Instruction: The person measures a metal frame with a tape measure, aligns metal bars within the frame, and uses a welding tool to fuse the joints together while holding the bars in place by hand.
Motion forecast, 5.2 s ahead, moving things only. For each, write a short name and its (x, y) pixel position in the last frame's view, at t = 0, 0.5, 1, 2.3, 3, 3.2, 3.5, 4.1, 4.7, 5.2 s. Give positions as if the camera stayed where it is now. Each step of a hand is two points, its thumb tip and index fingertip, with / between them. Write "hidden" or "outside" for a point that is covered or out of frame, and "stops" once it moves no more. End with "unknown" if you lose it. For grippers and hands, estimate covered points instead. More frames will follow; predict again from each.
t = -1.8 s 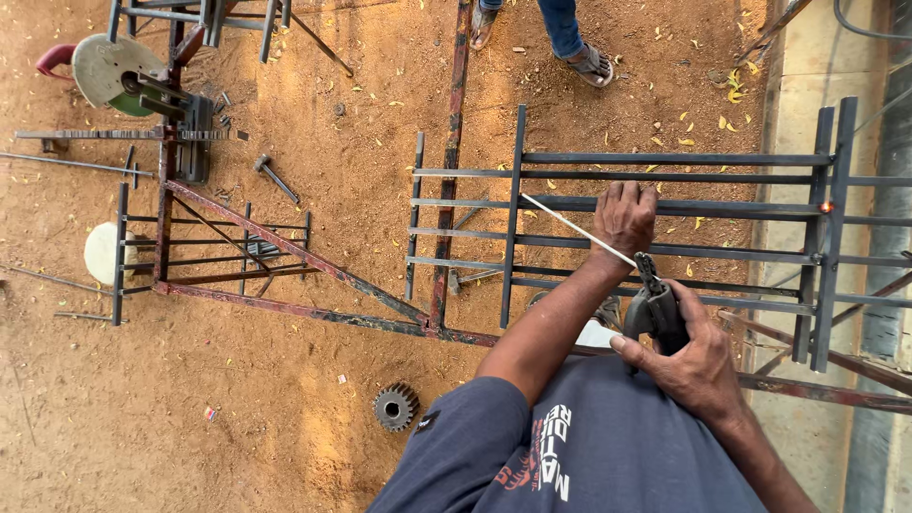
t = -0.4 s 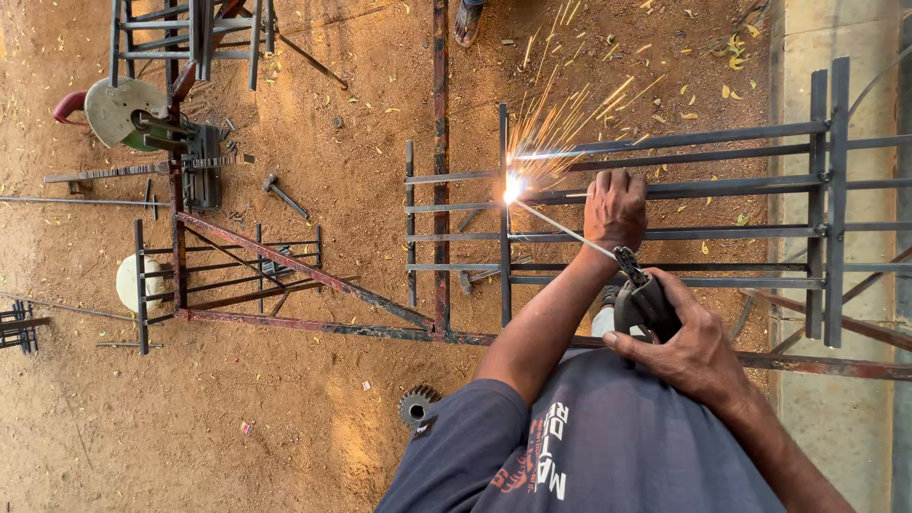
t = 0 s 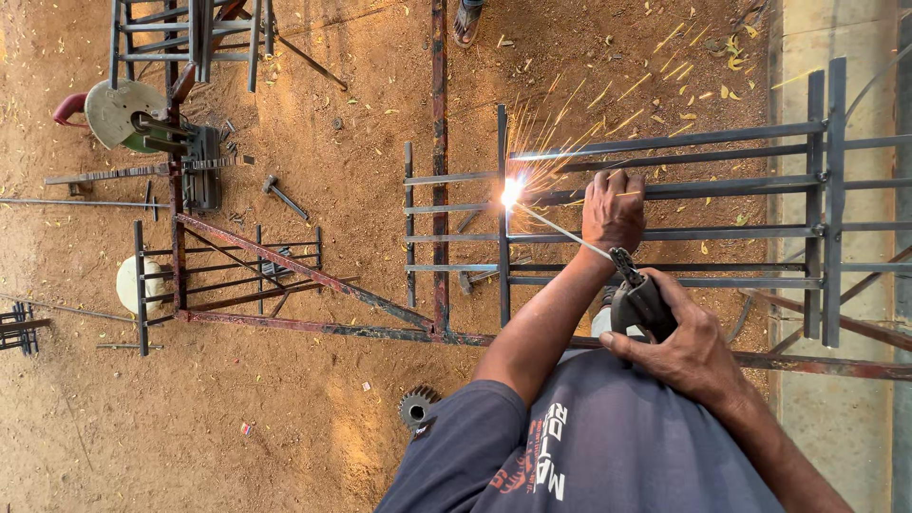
black welding electrode holder with rod: (641, 299) (686, 300) (667, 276) (625, 261) (625, 270) (625, 268) (624, 263) (721, 264) (802, 296) (799, 296)
right hand: (606, 341)/(634, 277) (639, 334)/(686, 272) (627, 309)/(668, 254) (590, 293)/(618, 244) (591, 304)/(621, 248) (590, 303)/(621, 247) (589, 295)/(620, 239) (660, 286)/(742, 229) (729, 304)/(846, 276) (728, 306)/(841, 278)

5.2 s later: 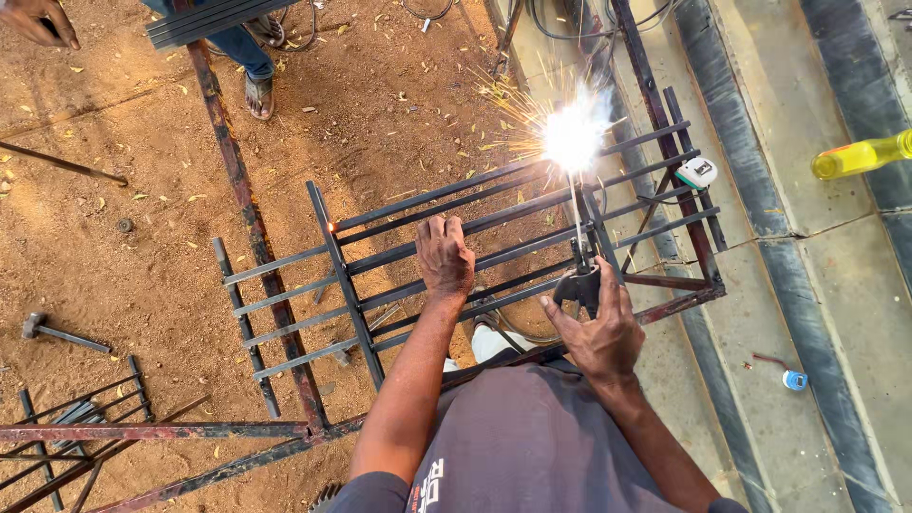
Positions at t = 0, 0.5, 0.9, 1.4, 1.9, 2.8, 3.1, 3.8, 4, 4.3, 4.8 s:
black welding electrode holder with rod: (583, 281) (583, 282) (584, 279) (604, 302) (617, 435) (613, 416) (613, 413) (618, 416) (616, 410) (613, 410) (569, 405)
left hand: (453, 241)/(454, 221) (453, 242)/(453, 221) (454, 241)/(455, 220) (454, 232)/(456, 221) (458, 230)/(457, 216) (461, 236)/(455, 216) (460, 236)/(456, 213) (459, 235)/(461, 225) (458, 233)/(459, 213) (460, 249)/(456, 225) (500, 369)/(494, 357)
right hand: (544, 304)/(600, 260) (543, 300)/(602, 256) (543, 301)/(604, 257) (560, 312)/(615, 274) (569, 440)/(636, 410) (572, 423)/(636, 390) (572, 419)/(636, 387) (573, 421)/(635, 391) (571, 420)/(631, 391) (572, 419)/(636, 389) (535, 442)/(573, 378)

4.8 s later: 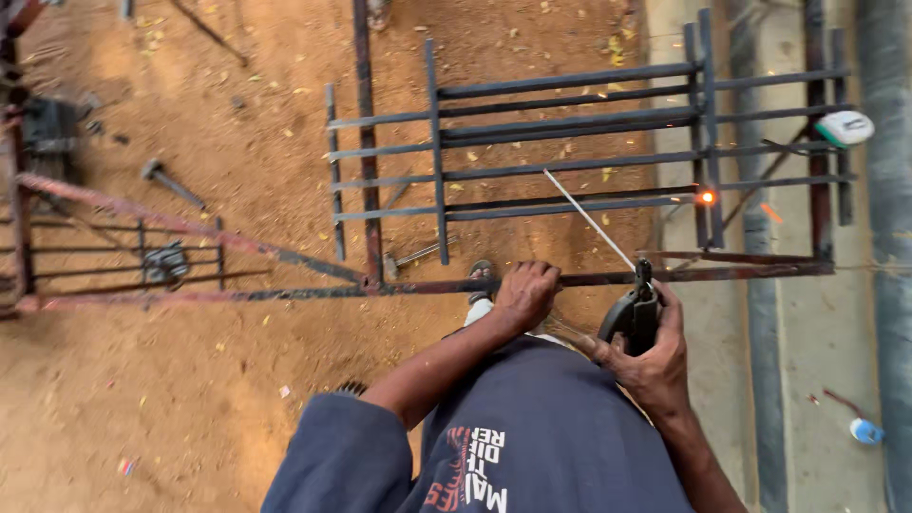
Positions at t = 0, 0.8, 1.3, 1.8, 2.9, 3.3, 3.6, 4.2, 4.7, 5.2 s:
black welding electrode holder with rod: (637, 311) (547, 311) (543, 314) (542, 318) (539, 321) (541, 320) (540, 318) (540, 315) (703, 286) (739, 285)
left hand: (561, 286)/(557, 273) (555, 320)/(552, 280) (558, 322)/(556, 285) (552, 327)/(553, 301) (544, 329)/(545, 300) (543, 323)/(544, 296) (544, 318)/(547, 292) (548, 324)/(552, 293) (540, 325)/(538, 296) (541, 328)/(536, 301)
right hand: (590, 338)/(648, 288) (520, 349)/(551, 282) (517, 355)/(547, 282) (517, 357)/(547, 286) (512, 356)/(543, 287) (514, 357)/(543, 286) (516, 357)/(544, 282) (514, 352)/(543, 280) (682, 291)/(703, 283) unknown

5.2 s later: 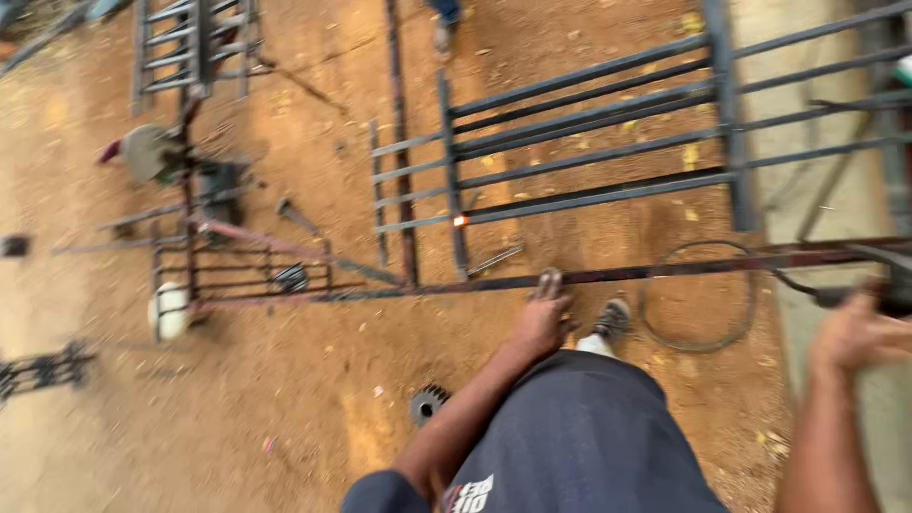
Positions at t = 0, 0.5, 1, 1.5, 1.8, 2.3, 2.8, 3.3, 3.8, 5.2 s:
black welding electrode holder with rod: (793, 270) (854, 270) (856, 277) stops
left hand: (576, 327)/(571, 299) (577, 324)/(574, 298) (577, 303)/(574, 279) (557, 257)/(554, 239) (539, 228)/(539, 209) (529, 215)/(533, 214) (533, 216)/(538, 219) (532, 217)/(536, 219) (526, 217)/(534, 220) (523, 224)/(524, 224)

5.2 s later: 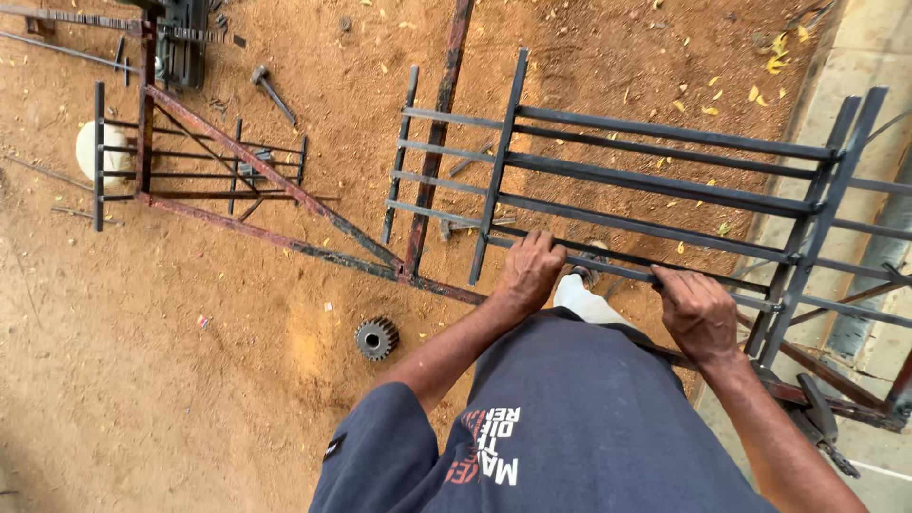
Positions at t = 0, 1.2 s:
right hand: (662, 282)/(658, 270) (787, 141)/(778, 160)

